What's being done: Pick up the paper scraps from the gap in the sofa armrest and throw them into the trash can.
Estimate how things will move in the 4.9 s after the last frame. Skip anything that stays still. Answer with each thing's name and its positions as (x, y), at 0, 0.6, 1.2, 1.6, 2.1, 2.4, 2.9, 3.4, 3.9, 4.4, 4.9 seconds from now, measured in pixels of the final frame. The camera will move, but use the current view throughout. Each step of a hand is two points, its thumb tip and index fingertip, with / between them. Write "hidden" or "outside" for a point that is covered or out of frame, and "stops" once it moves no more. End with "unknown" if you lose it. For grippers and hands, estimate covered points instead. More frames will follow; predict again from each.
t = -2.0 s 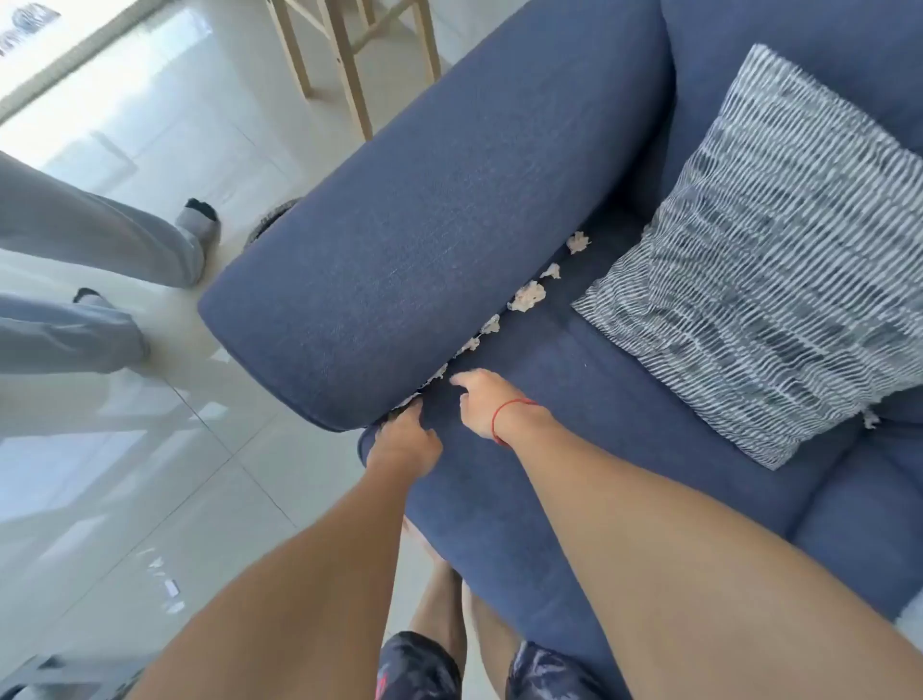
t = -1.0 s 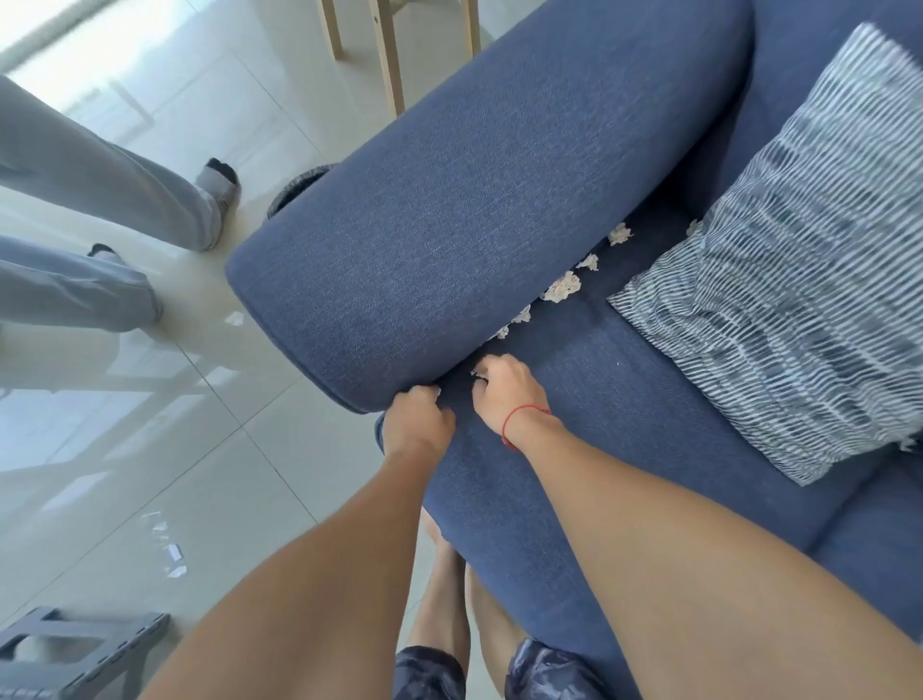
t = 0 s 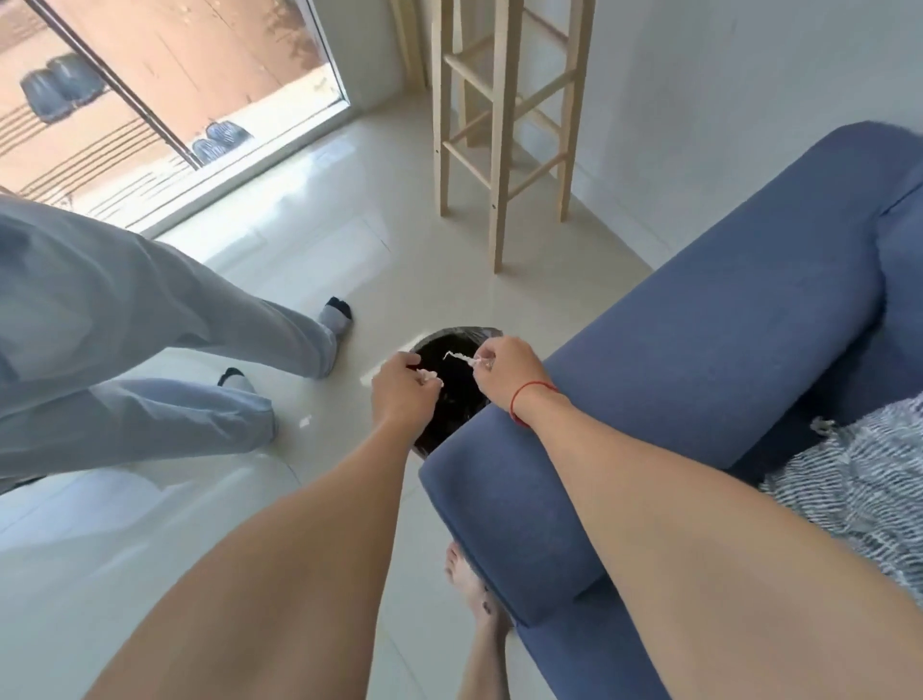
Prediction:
small white paper scrap: (428, 377) (462, 413) stops
thin white paper scrap: (461, 358) (485, 394) (485, 394) (485, 394) (485, 394) (485, 394) (485, 394) (485, 394) (485, 394) (485, 394) hidden
small white paper scrap: (631, 517) (631, 517) (631, 517) (631, 517) (631, 517) (630, 518) (704, 531) (681, 374) (494, 352) (477, 375) hidden
small white paper scrap: (650, 500) (650, 500) (650, 500) (650, 500) (650, 500) (653, 496) (759, 506) (770, 406) (534, 340) (494, 377) hidden
left hand: (432, 378)/(423, 364) (458, 373)/(446, 351) (760, 459)/(734, 409) (729, 571)/(705, 528) (642, 549)/(631, 507) (637, 551)/(626, 505) (695, 532)/(690, 534) (686, 372)/(674, 379) (485, 352)/(488, 353) (464, 351)/(462, 347) (622, 332)/(604, 324)
right hand: (481, 363)/(474, 369) (514, 368)/(493, 360) (850, 489)/(826, 443) (815, 547)/(790, 510) (676, 535)/(641, 510) (669, 524)/(641, 500) (766, 510)/(750, 500) (771, 409)/(753, 409) (537, 337)/(530, 341) (525, 359)/(505, 335) (684, 340)/(677, 314)

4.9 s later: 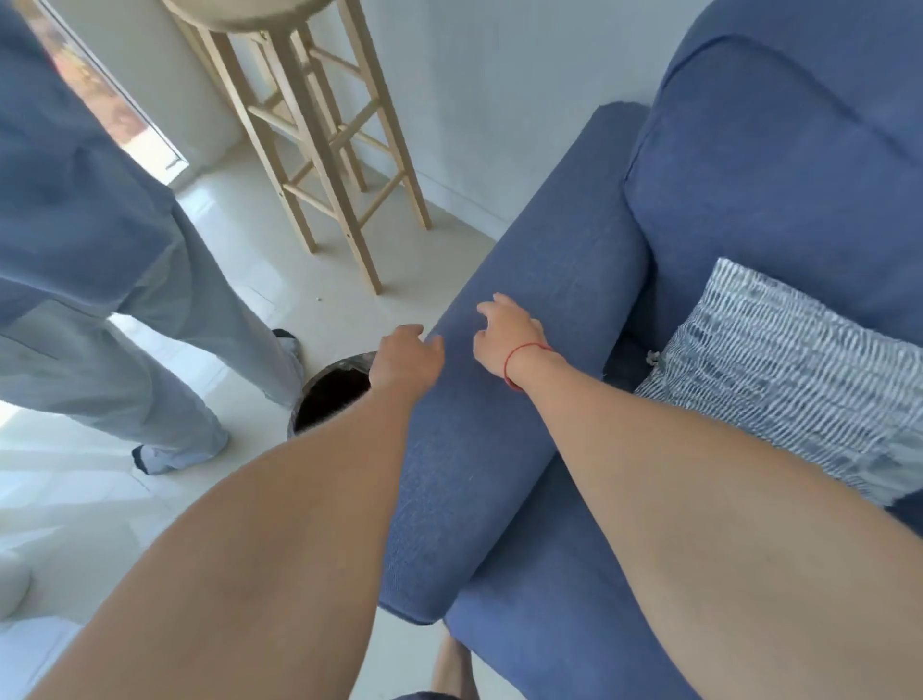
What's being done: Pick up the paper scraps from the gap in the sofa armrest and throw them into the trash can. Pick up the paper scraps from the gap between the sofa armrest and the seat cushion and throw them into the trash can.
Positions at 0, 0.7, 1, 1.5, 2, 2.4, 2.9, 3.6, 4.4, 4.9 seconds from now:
large crumpled paper scrap: (568, 432) (568, 432) (568, 432) (568, 432) (568, 433) (609, 428) (519, 337) (324, 378) hidden hidden
small white paper scrap: (582, 405) (582, 405) (582, 405) (582, 405) (588, 410) (638, 404) (554, 354) (356, 367) hidden hidden
left hand: (437, 335)/(428, 329) (613, 456)/(606, 478) (585, 488)/(565, 464) (577, 457)/(570, 427) (575, 455)/(562, 433) (601, 433)/(601, 433) (514, 340)/(511, 342) (311, 384)/(315, 379) (490, 325)/(490, 322) (549, 275)/(518, 254)
right hand: (486, 328)/(483, 306) (661, 446)/(651, 427) (614, 463)/(605, 441) (589, 436)/(576, 423) (593, 426)/(587, 416) (640, 404)/(637, 395) (559, 358)/(542, 358) (359, 367)/(352, 367) (523, 331)/(545, 302) (606, 349)/(614, 341)

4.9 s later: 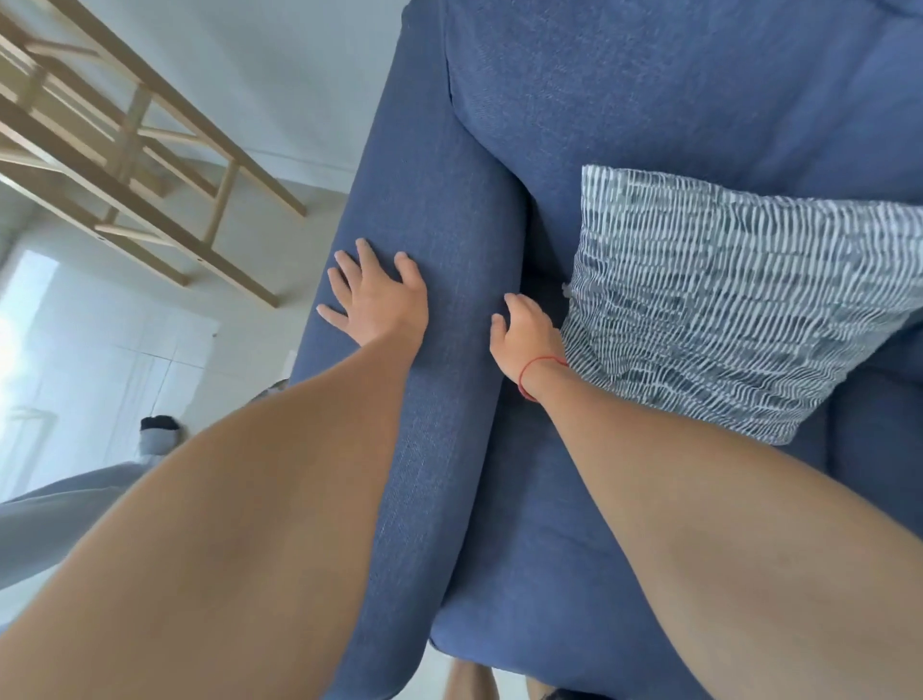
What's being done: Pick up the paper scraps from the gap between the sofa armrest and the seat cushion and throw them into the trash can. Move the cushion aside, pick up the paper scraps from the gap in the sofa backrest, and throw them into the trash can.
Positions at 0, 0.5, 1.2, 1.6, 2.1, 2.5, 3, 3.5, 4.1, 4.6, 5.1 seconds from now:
crumpled paper scrap: hidden hidden hidden (507, 303) (368, 302) (369, 322) (378, 327) (240, 406) (231, 457) hidden hidden
left hand: (395, 254)/(355, 239) (396, 247)/(350, 233) (397, 250)/(350, 236) (399, 242)/(352, 232) (362, 350)/(328, 316) (343, 353)/(333, 334) (353, 331)/(371, 338) (228, 416)/(243, 419) (225, 462)/(217, 452) (327, 375)/(334, 393) (640, 257)/(624, 252)
right hand: (496, 313)/(506, 298) (503, 346)/(507, 312) (515, 337)/(507, 333) (509, 315)/(505, 318) (369, 304)/(361, 303) (432, 307)/(392, 259) (427, 332)/(428, 283) (306, 374)/(310, 335) (295, 384)/(306, 339) (390, 360)/(406, 309) (716, 274)/(752, 212)

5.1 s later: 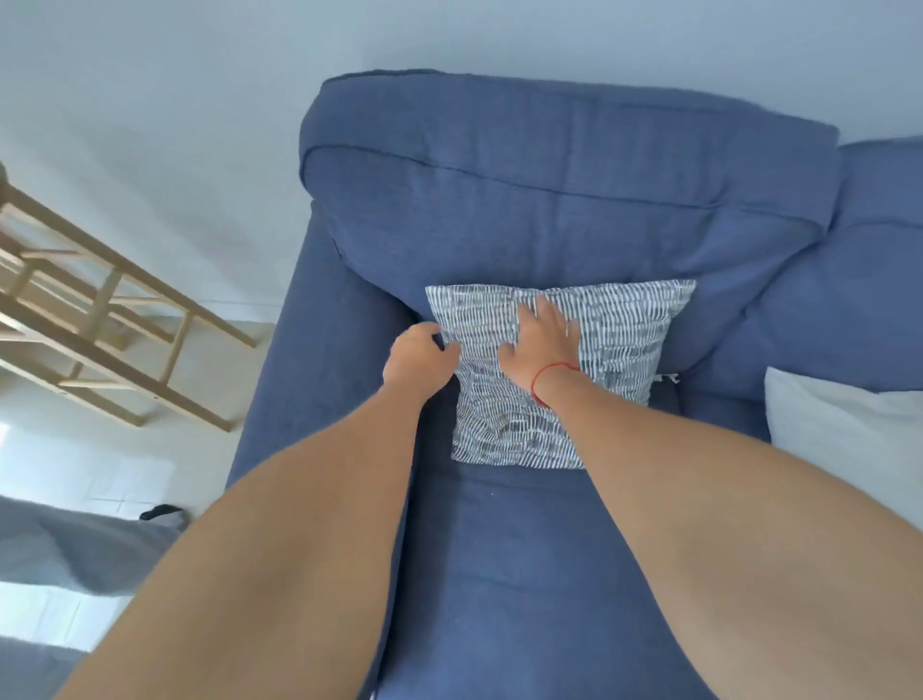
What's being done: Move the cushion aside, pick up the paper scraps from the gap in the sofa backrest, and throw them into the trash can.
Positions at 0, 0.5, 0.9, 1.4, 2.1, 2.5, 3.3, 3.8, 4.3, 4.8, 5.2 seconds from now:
striped cushion: (548, 375) (548, 377) (532, 398) (537, 440) (527, 588) stops
small crumpled paper scrap: (465, 369) (465, 369) (465, 369) (465, 369) (465, 369) (465, 369) (465, 369) (467, 369) (462, 386) (437, 365) (294, 352)
crumpled white paper scrap: hidden hidden hidden (493, 374) (493, 374) (493, 374) (493, 374) (491, 374) (491, 372) (470, 363) (318, 325)
left hand: (454, 338)/(450, 337) (543, 345)/(522, 273) (551, 380)/(524, 348) (552, 497)/(532, 455) (579, 504)/(545, 458) (526, 407)/(498, 377) (469, 392)/(465, 368) (471, 384)/(469, 369) (462, 387)/(466, 395) (433, 369)/(432, 361) (283, 350)/(289, 352)
right hand: (506, 342)/(523, 302) (610, 348)/(622, 277) (608, 371)/(610, 337) (637, 496)/(626, 464) (610, 502)/(615, 462) (552, 416)/(555, 392) (494, 398)/(484, 368) (495, 395)/(490, 369) (501, 392)/(494, 394) (477, 356)/(474, 346) (320, 318)/(321, 322)

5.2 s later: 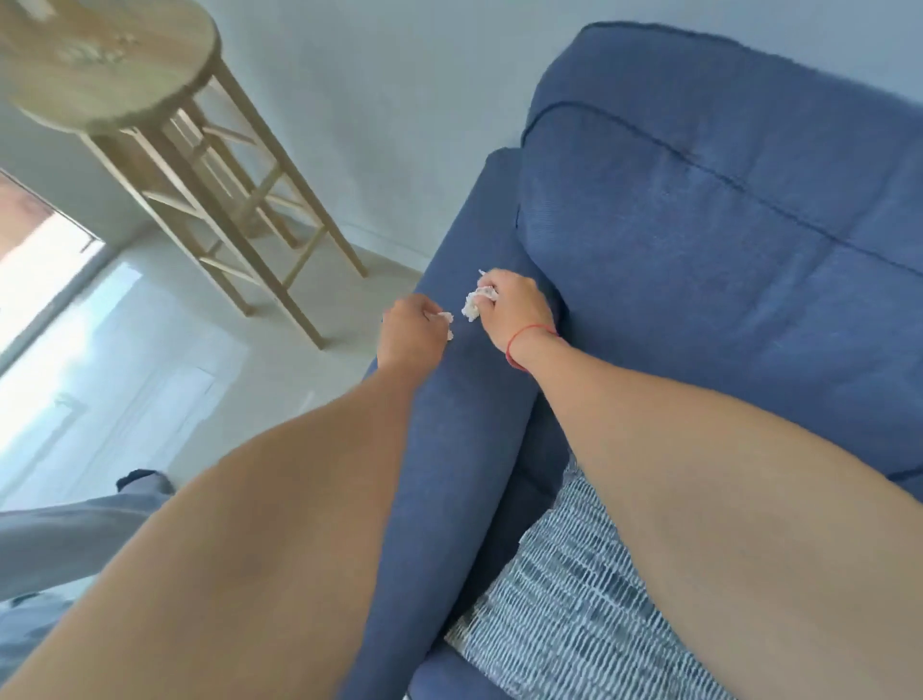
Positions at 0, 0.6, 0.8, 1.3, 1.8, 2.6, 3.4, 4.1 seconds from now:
small crumpled paper scrap: (444, 322) (230, 445) (237, 470) hidden hidden hidden hidden hidden
crumpled white paper scrap: (477, 300) (265, 430) (267, 461) hidden hidden hidden hidden hidden
small white paper scrap: (653, 415) (653, 415) (653, 415) (653, 415) (653, 415) (653, 415) (639, 436) (484, 320)
small white paper scrap: (686, 429) (686, 429) (686, 429) (686, 429) (686, 429) (686, 429) (695, 441) (537, 319)
left hand: (437, 317)/(442, 322) (216, 443)/(223, 439) (222, 465)/(226, 462) (286, 388)/(276, 379) (581, 369)/(565, 346) (651, 442)/(660, 412) (639, 441)/(634, 429) (474, 318)/(471, 318)
right hand: (489, 298)/(484, 300) (256, 419)/(258, 420) (266, 453)/(263, 443) (328, 367)/(335, 346) (629, 375)/(632, 363) (680, 449)/(677, 416) (692, 444)/(691, 446) (536, 318)/(528, 321)

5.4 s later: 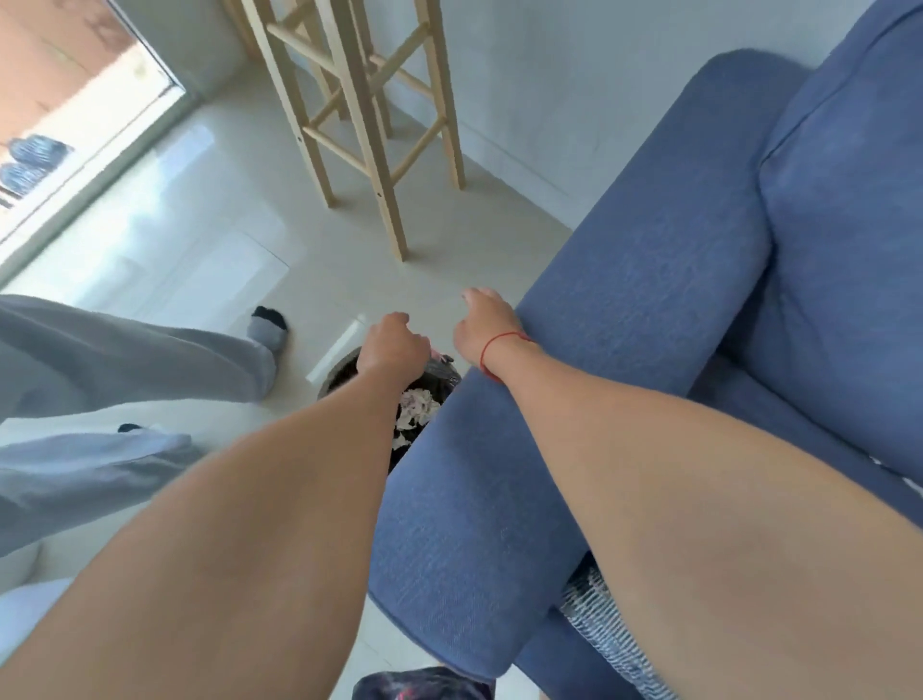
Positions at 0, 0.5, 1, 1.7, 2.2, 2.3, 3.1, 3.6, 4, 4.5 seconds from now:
tiny white paper scrap: (880, 465) (880, 465) (880, 465) (880, 465) (890, 466) (893, 466) (916, 469) (766, 377) (572, 384) (364, 392)
small white paper scrap: outside outside outside outside outside outside outside (849, 386) (582, 326) (392, 393)
left hand: (417, 338)/(403, 317) (752, 313)/(725, 282) (909, 467)/(873, 426) (888, 499)/(882, 469) (883, 498)/(879, 466) (883, 496)/(876, 465) outside (771, 373)/(763, 379) (514, 326)/(506, 318) (335, 392)/(346, 380)
right hand: (464, 321)/(464, 296) (798, 347)/(803, 322) outside (913, 531)/(920, 496) (890, 507)/(900, 475) (893, 508)/(906, 479) outside (873, 389)/(840, 385) (578, 335)/(572, 324) (403, 385)/(395, 371)

